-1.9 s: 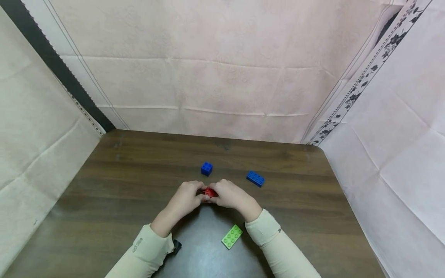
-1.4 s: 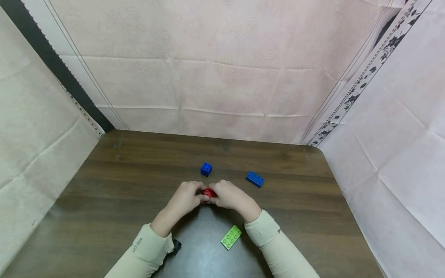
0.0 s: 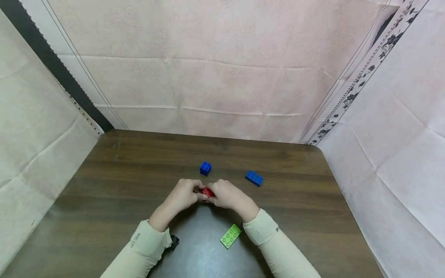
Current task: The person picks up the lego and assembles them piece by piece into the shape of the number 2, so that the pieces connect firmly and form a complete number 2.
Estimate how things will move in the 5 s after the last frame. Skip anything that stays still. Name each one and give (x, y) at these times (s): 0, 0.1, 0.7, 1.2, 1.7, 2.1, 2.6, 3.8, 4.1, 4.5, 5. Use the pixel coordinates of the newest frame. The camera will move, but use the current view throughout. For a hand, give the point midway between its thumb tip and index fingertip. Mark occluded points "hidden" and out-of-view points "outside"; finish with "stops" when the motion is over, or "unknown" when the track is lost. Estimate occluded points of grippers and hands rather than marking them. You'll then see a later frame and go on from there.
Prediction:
right hand: (206, 197) (206, 197) (206, 197) (206, 198) (206, 197) (206, 197) (206, 197) (223, 180) (240, 173) (247, 175) (249, 179)

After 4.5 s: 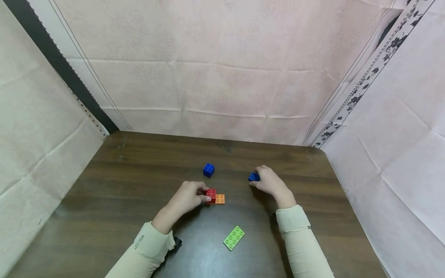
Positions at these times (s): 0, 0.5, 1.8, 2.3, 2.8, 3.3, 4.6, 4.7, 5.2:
long blue lego brick: (254, 178) (254, 179) (245, 179) (241, 179) (235, 181) (231, 182) (218, 188) (217, 189) (215, 191)
right hand: (250, 177) (252, 180) (241, 180) (237, 181) (232, 182) (228, 183) (215, 190) (214, 191) (212, 194)

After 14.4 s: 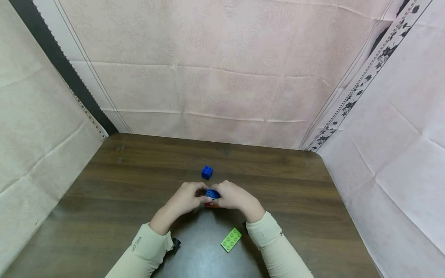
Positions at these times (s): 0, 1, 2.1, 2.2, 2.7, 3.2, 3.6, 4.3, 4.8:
right hand: (210, 201) (210, 200) (210, 200) (210, 199) (210, 194) (208, 176) (206, 167) (203, 172) (204, 173)

